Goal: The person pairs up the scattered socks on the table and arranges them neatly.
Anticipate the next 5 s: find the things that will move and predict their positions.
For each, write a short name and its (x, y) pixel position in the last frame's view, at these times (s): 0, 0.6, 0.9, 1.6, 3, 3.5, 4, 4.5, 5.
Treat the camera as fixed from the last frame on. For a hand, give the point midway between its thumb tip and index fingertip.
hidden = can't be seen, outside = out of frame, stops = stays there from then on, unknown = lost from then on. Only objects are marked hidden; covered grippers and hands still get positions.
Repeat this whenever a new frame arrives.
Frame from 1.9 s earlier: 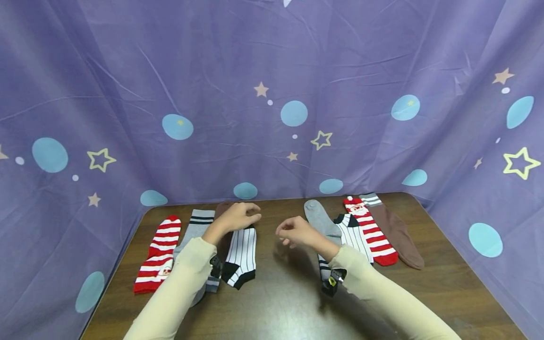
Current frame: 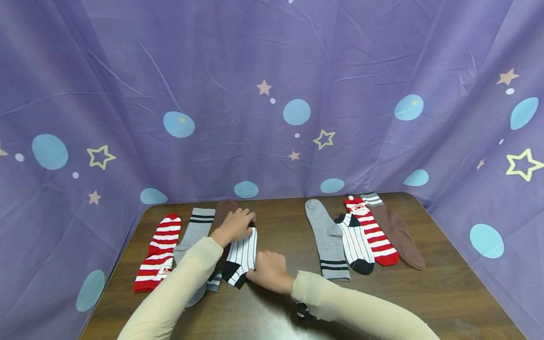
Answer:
white pinstriped ankle sock: (242, 254) (242, 254) (243, 254) (255, 238) (278, 214) (280, 214) (279, 216) (279, 211) (279, 212)
left hand: (247, 225) (247, 226) (247, 228) (239, 212) (244, 202) stops
right hand: (248, 271) (248, 273) (250, 271) (267, 245) (295, 206) (296, 203) (295, 210) (296, 204) (295, 202)

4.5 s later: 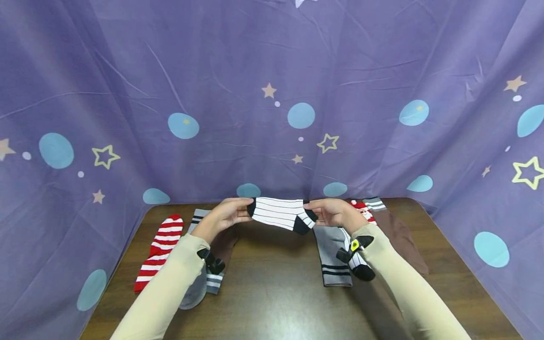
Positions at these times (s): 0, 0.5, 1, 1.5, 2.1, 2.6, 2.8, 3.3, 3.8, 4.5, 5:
white pinstriped ankle sock: (281, 213) (281, 214) (282, 216) (281, 219) (281, 219) (280, 220) (279, 222) stops
left hand: (248, 202) (248, 205) (250, 208) (250, 212) (250, 213) (248, 214) (246, 215) (246, 216) stops
right hand: (299, 207) (297, 205) (297, 208) (296, 210) (295, 211) (294, 212) (294, 213) stops

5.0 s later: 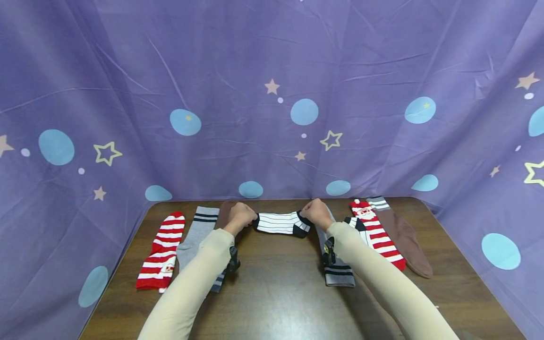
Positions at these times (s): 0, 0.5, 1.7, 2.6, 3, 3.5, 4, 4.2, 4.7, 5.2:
left hand: (247, 218) (250, 214) (332, 239) (344, 247) (347, 246) (349, 247) (351, 246) (349, 248) (350, 249) (353, 255)
right hand: (297, 215) (300, 211) (332, 208) (338, 218) (339, 222) (338, 225) (341, 225) (344, 222) (345, 223) (349, 221)

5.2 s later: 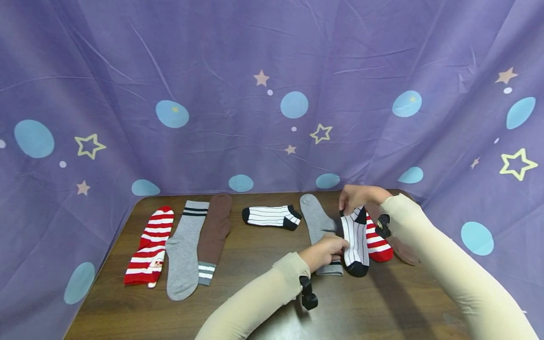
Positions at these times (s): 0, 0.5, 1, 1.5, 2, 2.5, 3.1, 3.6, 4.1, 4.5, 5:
white pinstriped ankle sock: (355, 240) (357, 236) (355, 227) (341, 214) (323, 206) (309, 205) (296, 204) (291, 203) (282, 202) (278, 204) (275, 207)
left hand: (342, 247) (347, 250) (338, 241) (315, 219) (292, 201) (278, 195) (264, 192) (260, 196) (251, 191) (246, 193) (246, 196)
right hand: (338, 214) (344, 208) (351, 201) (348, 193) (337, 192) (327, 197) (317, 196) (310, 193) (303, 193) (297, 196) (294, 201)

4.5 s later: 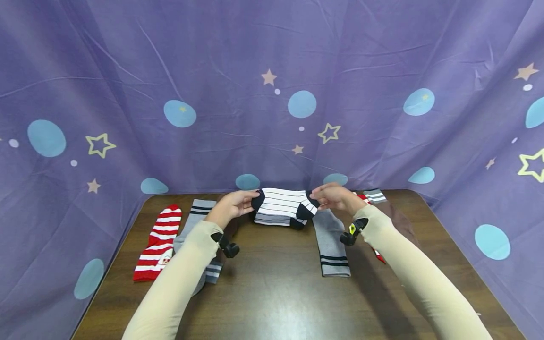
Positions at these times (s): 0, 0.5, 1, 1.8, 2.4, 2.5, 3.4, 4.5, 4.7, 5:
white pinstriped ankle sock: (285, 204) (282, 207) (281, 211) (281, 213) stops
left hand: (253, 193) (252, 196) (251, 200) (253, 202) (250, 206) (250, 205) (247, 208) stops
right hand: (304, 196) (301, 201) (299, 204) (299, 207) (298, 207) (298, 207) (297, 208) stops

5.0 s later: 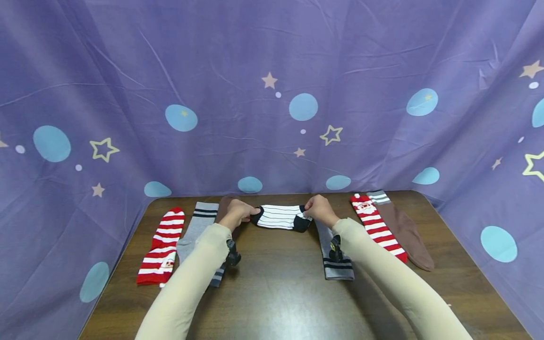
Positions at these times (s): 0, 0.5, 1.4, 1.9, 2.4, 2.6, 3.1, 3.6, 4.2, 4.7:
left hand: (249, 211) (250, 215) (251, 212) (250, 206) (249, 207) (249, 208) (250, 202) (268, 204) (307, 240) (314, 249)
right hand: (300, 214) (300, 216) (302, 215) (301, 207) (299, 208) (299, 208) (300, 200) (308, 197) (312, 193) (313, 198)

